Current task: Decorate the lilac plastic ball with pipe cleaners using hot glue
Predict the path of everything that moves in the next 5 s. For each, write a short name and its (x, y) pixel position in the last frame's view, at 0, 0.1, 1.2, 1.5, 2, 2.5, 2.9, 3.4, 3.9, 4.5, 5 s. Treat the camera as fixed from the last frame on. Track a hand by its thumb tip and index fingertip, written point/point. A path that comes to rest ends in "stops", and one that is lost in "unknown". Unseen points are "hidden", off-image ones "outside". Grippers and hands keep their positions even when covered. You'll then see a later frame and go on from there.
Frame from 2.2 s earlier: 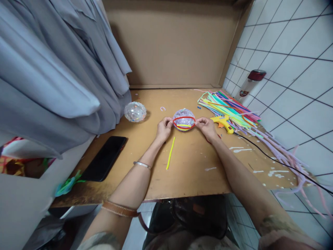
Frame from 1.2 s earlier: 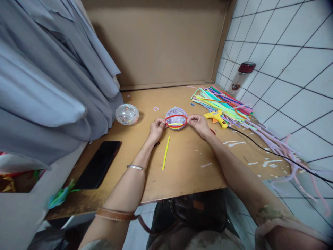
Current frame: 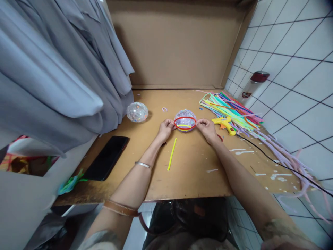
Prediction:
left hand: (176, 123)/(173, 124) (175, 123)/(173, 124) (176, 122)/(174, 124) (176, 122)/(174, 124) (177, 121)/(174, 124) (177, 121)/(174, 124) (177, 121)/(174, 124) (178, 120)/(177, 122) (180, 119)/(179, 121) stops

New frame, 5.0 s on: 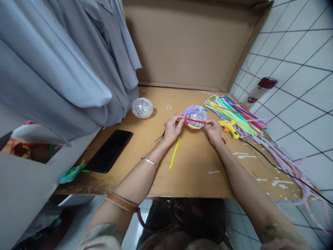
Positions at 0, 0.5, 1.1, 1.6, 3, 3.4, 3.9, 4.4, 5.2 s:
red pipe cleaner: (196, 123) (196, 124) (191, 122) (191, 122) (189, 120) (192, 122) (191, 142) (190, 140) (195, 141)
left hand: (184, 120)/(185, 120) (185, 123)/(185, 123) (180, 121)/(180, 123) (179, 123)/(179, 124) (177, 111)/(175, 114) (184, 115)/(179, 120) (193, 124)/(188, 127) (193, 126)/(191, 124) (195, 128)/(189, 126)
right hand: (203, 125)/(205, 125) (203, 124)/(206, 125) (201, 124)/(202, 125) (201, 124)/(201, 125) (200, 128)/(201, 127) (201, 128)/(198, 128) (203, 121)/(200, 126) (191, 127)/(193, 130) (191, 126)/(194, 127)

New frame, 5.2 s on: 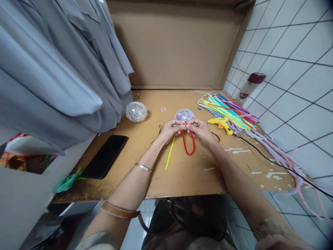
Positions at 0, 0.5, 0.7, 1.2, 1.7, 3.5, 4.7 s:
red pipe cleaner: (189, 140) (190, 141) (189, 141) (189, 141) (189, 142) (185, 129) (185, 132)
left hand: (187, 127)/(183, 126) (187, 127)/(180, 124) (187, 127)/(181, 124) (187, 126)/(184, 126) (187, 125)/(184, 128) (176, 116)/(175, 121) (175, 120)/(175, 125)
right hand: (183, 125)/(187, 127) (184, 127)/(186, 127) (183, 128)/(185, 128) (184, 128)/(185, 128) (185, 130)/(185, 132) (193, 114)/(191, 110) (195, 118)/(194, 116)

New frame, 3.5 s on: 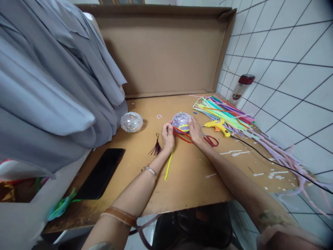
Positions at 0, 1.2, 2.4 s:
red pipe cleaner: (182, 135) (183, 138) (188, 140)
left hand: (172, 123)/(172, 128) (171, 127)/(173, 132) (177, 129)/(178, 133)
right hand: (189, 119)/(187, 115) (192, 123)/(190, 121) (193, 216)/(183, 209)

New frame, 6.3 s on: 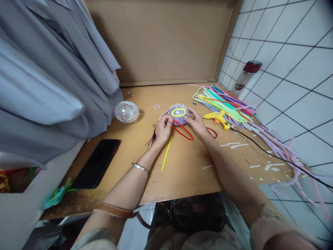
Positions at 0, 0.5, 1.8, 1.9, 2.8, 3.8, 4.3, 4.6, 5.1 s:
red pipe cleaner: (183, 131) (183, 131) (183, 131) (183, 131) (206, 183) stops
left hand: (173, 117)/(172, 122) (173, 117)/(172, 122) (173, 117)/(172, 122) (173, 117)/(172, 121) (180, 120)/(177, 130) (179, 123)/(179, 121) stops
right hand: (183, 117)/(185, 107) (184, 117)/(184, 108) (184, 117)/(185, 108) (184, 117)/(185, 108) (189, 113)/(189, 113) (186, 115)/(186, 117) stops

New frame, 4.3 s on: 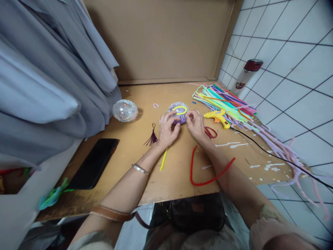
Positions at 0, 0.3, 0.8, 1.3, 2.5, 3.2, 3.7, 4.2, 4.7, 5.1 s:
left hand: (179, 124)/(179, 121) (179, 124)/(179, 121) (180, 124)/(180, 121) (179, 124)/(180, 122) (177, 123)/(178, 121) (178, 124)/(179, 122) (176, 122)/(177, 121) (174, 121)/(175, 119) (174, 118)/(175, 119) (176, 117)/(176, 120)
right hand: (187, 115)/(186, 118) (187, 114)/(187, 116) (185, 114)/(185, 117) (188, 115)/(188, 116) (185, 120)/(183, 120) (185, 119)/(184, 120) (189, 118)/(188, 119) (180, 117)/(182, 118) (175, 118)/(179, 120) (174, 120)/(178, 122)

